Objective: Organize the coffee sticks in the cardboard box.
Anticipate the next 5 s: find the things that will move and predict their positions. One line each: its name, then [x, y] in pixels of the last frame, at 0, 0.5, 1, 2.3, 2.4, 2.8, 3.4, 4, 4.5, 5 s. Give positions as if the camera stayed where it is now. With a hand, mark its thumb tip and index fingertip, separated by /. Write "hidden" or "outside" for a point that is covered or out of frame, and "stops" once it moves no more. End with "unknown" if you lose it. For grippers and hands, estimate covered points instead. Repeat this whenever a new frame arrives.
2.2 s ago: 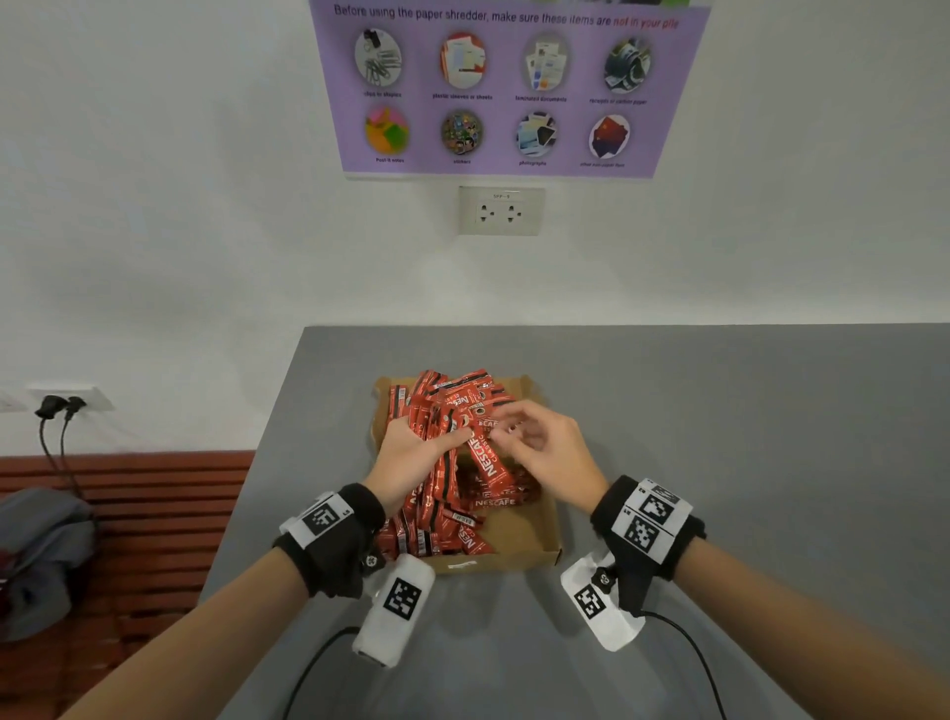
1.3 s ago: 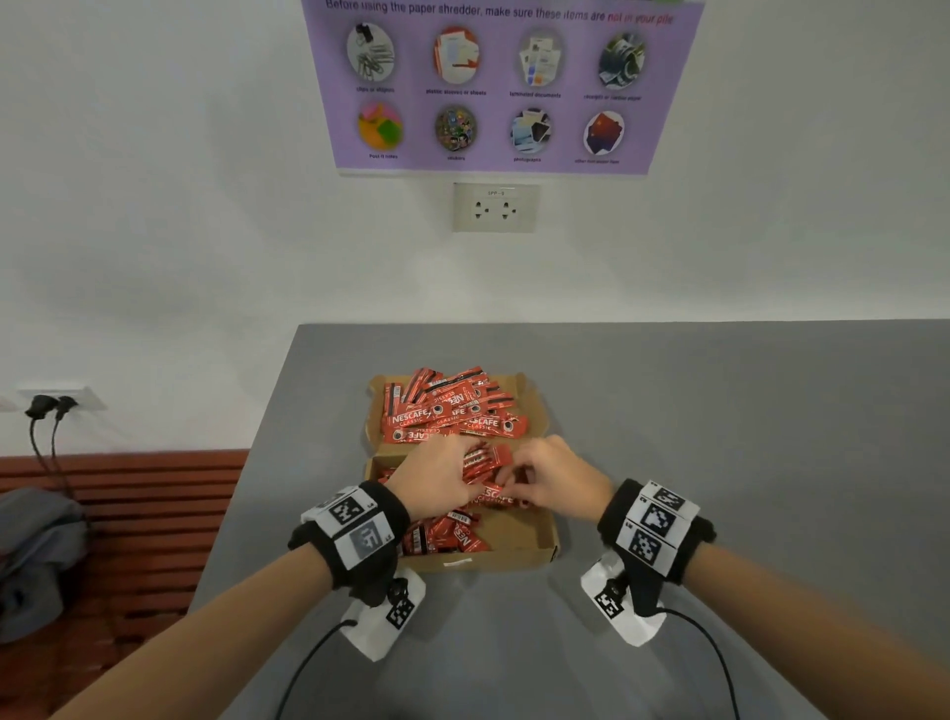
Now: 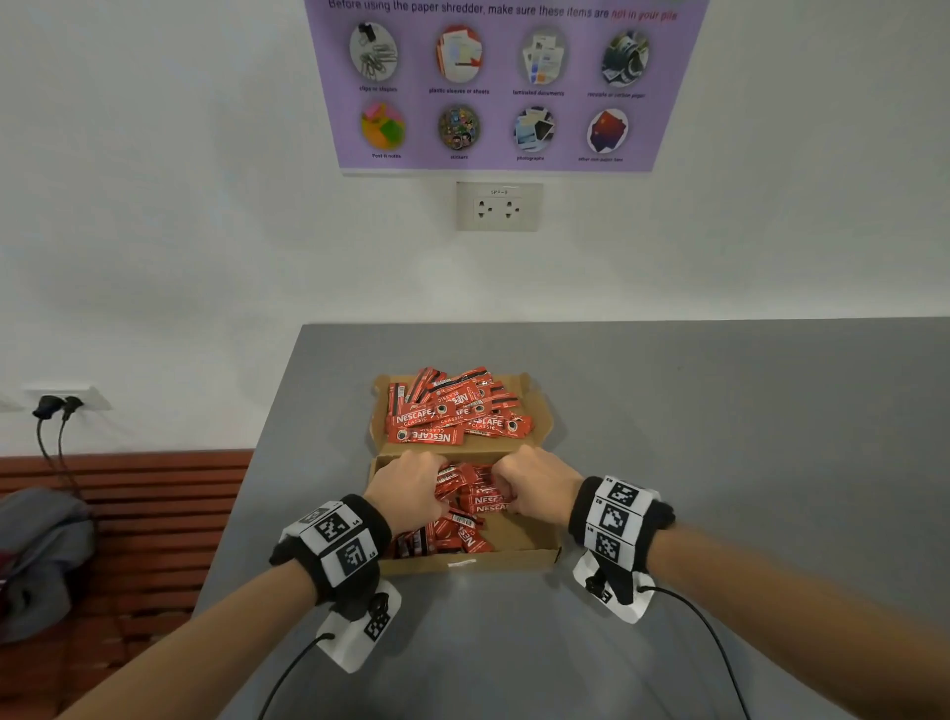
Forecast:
bunch of red coffee sticks: [450, 482] [452, 481] [458, 461] [434, 446] [436, 446] [436, 448] [444, 443] [443, 484] stops
red Nescafe coffee stick: hidden hidden [477, 436] [500, 444] [493, 450] [491, 396] [494, 474] [492, 499] stops
left hand: [453, 502]/[453, 467] [459, 500]/[461, 458] [499, 476]/[490, 448] [488, 440]/[465, 408] [489, 444]/[464, 412] [469, 401]/[458, 391] [461, 457]/[455, 442] [455, 509]/[454, 474] stops
right hand: [512, 495]/[510, 495] [503, 502]/[512, 486] [481, 427]/[481, 420] [503, 443]/[496, 437] [502, 456]/[495, 450] [499, 415]/[502, 394] [504, 485]/[491, 464] [515, 490]/[511, 498] [511, 490]/[514, 491] [508, 479]/[513, 483]

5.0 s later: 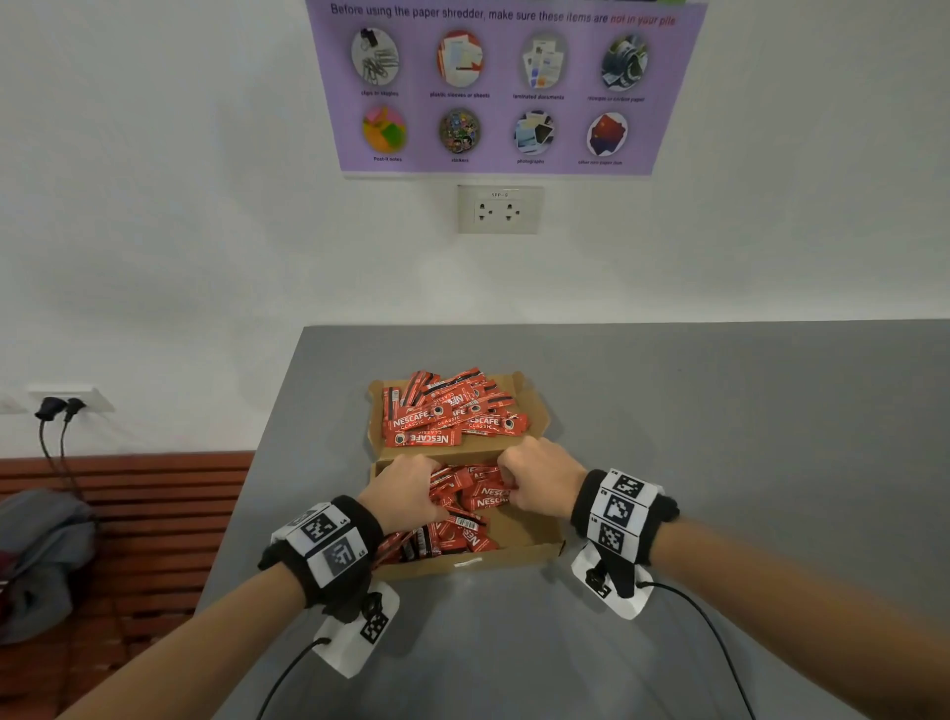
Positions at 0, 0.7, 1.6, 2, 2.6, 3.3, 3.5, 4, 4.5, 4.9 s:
bunch of red coffee sticks: [444, 485] [443, 486] [446, 483] [447, 455] [432, 469] [436, 460] [433, 457] [456, 460] [483, 477] [481, 481]
red Nescafe coffee stick: hidden hidden hidden hidden [475, 452] [490, 450] [482, 462] [501, 461] [508, 495] [505, 500]
left hand: [457, 509]/[455, 472] [458, 511]/[457, 466] [463, 502]/[468, 446] [474, 414]/[467, 435] [483, 425]/[481, 422] [478, 421]/[469, 411] [481, 426]/[465, 409] [493, 479]/[485, 460] [495, 500]/[488, 487] [496, 506]/[489, 491]
right hand: [509, 480]/[513, 484] [513, 490]/[514, 489] [518, 481]/[518, 485] [449, 471]/[460, 471] [488, 440]/[475, 431] [492, 444]/[490, 435] [486, 459]/[491, 454] [506, 458]/[515, 443] [515, 491]/[517, 482] [525, 499]/[521, 496]

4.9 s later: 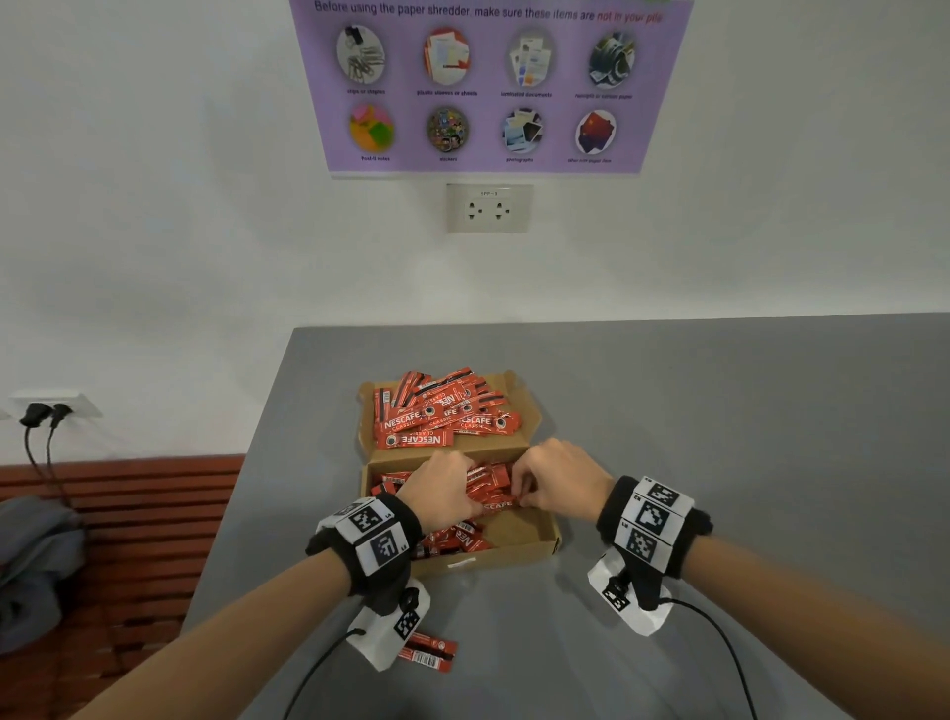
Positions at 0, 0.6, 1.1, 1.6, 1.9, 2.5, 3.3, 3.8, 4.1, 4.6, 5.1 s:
bunch of red coffee sticks: [473, 481] [470, 485] [470, 484] [453, 480] [444, 488] [445, 503] [453, 464] [415, 446] [417, 444] [437, 460] [422, 447]
red Nescafe coffee stick: hidden hidden hidden hidden hidden hidden [473, 445] [468, 420] [477, 442] [476, 456] [469, 435]
left hand: [489, 507]/[482, 492] [484, 514]/[476, 484] [487, 509]/[475, 479] [468, 496]/[457, 467] [451, 505]/[438, 475] [445, 526]/[445, 499] [488, 484]/[490, 463] [447, 414]/[450, 419] [453, 421]/[440, 405] [485, 434]/[481, 404] [455, 403]/[442, 392]
right hand: [518, 498]/[514, 496] [509, 497]/[515, 484] [506, 497]/[514, 489] [489, 498]/[494, 498] [498, 496]/[499, 497] [496, 499]/[499, 498] [463, 448]/[465, 432] [502, 424]/[492, 416] [505, 450]/[488, 450] [479, 415]/[466, 392] [484, 451]/[476, 435]

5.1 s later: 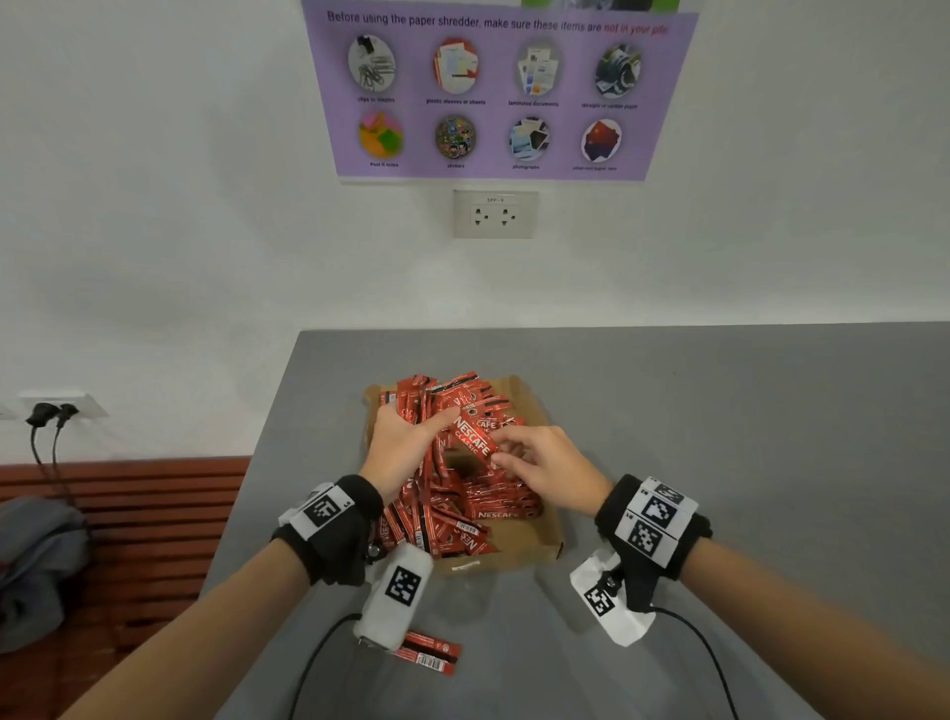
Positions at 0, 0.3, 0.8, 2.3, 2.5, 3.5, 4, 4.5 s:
bunch of red coffee sticks: [427, 450] [445, 466] [453, 505] [426, 456] [438, 462] [450, 471] [488, 489] [480, 484]
red Nescafe coffee stick: [475, 438] [494, 500] [504, 509] [507, 512] [507, 512] hidden hidden hidden
red Nescafe coffee stick: hidden hidden hidden [476, 438] [493, 456] [498, 455] [521, 483] [502, 513]
left hand: [462, 406]/[448, 395] [467, 488]/[460, 478] [461, 525]/[460, 508] [447, 409]/[456, 423] [489, 453]/[486, 459] [491, 454]/[484, 454] [503, 525]/[488, 484] [483, 502]/[482, 491]
right hand: [490, 454]/[482, 438] [514, 506]/[511, 498] [534, 497]/[530, 502] [498, 446]/[500, 446] [500, 451]/[497, 446] [497, 446]/[502, 453] [514, 477]/[521, 481] [512, 512]/[505, 495]

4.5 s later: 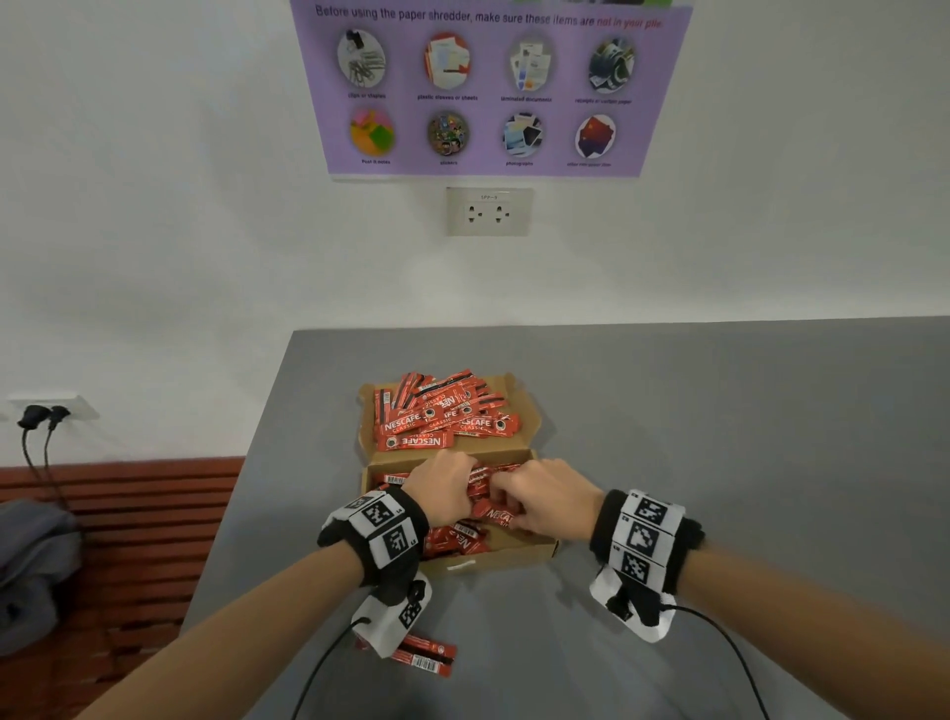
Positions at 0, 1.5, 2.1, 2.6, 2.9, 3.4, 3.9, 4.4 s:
bunch of red coffee sticks: [475, 484] [470, 489] [469, 491] [448, 458] [443, 463] [439, 459] [433, 452] [433, 444]
red Nescafe coffee stick: hidden hidden hidden hidden [471, 441] [479, 422] [497, 435] [492, 463]
left hand: [479, 502]/[477, 491] [482, 512]/[480, 488] [480, 518]/[481, 493] [474, 425]/[474, 437] [469, 405]/[470, 429] [447, 410]/[458, 422] [477, 416]/[466, 433] [471, 431]/[465, 444]
right hand: [507, 512]/[500, 495] [527, 505]/[539, 502] [533, 507]/[533, 505] [487, 460]/[509, 471] [456, 456]/[477, 449] [499, 427]/[502, 432] [505, 440]/[506, 423] [493, 458]/[491, 449]

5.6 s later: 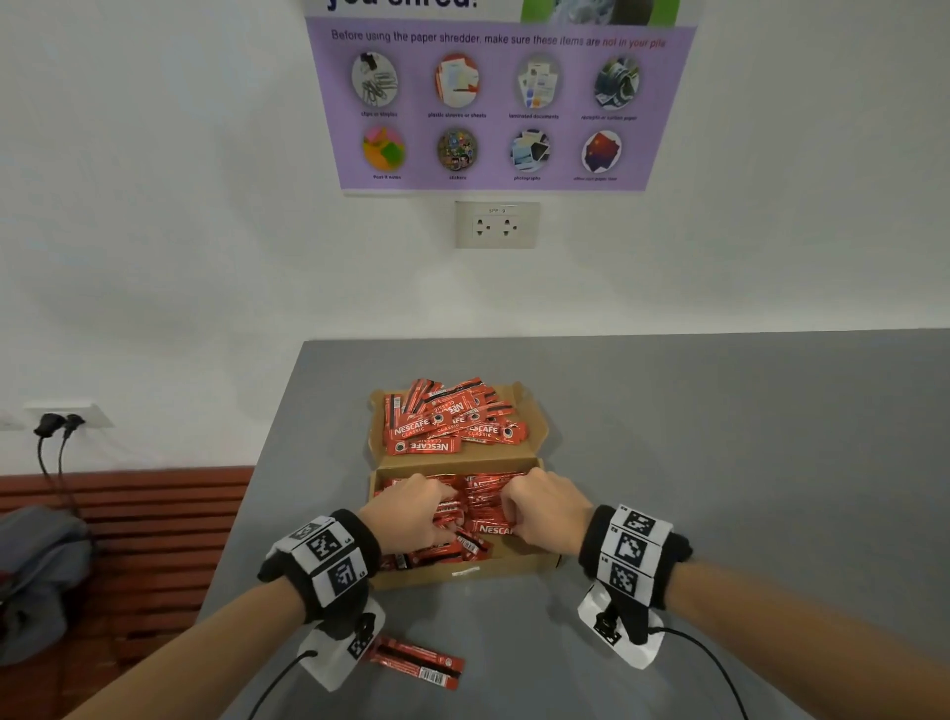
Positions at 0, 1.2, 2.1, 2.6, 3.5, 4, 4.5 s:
bunch of red coffee sticks: [448, 514] [453, 531] [453, 522] [443, 461] [424, 442] [442, 455] [451, 455]
red Nescafe coffee stick: hidden hidden hidden hidden [485, 448] [487, 418] [505, 486]
left hand: [463, 529]/[462, 513] [456, 541]/[455, 540] [465, 532]/[468, 529] [465, 416]/[464, 438] [457, 427]/[450, 446] [483, 448]/[479, 454] [493, 459]/[481, 457]
right hand: [517, 515]/[512, 519] [517, 509]/[513, 513] [531, 517]/[533, 509] [450, 470]/[459, 471] [492, 450]/[490, 439] [485, 445]/[506, 384] [493, 480]/[502, 487]

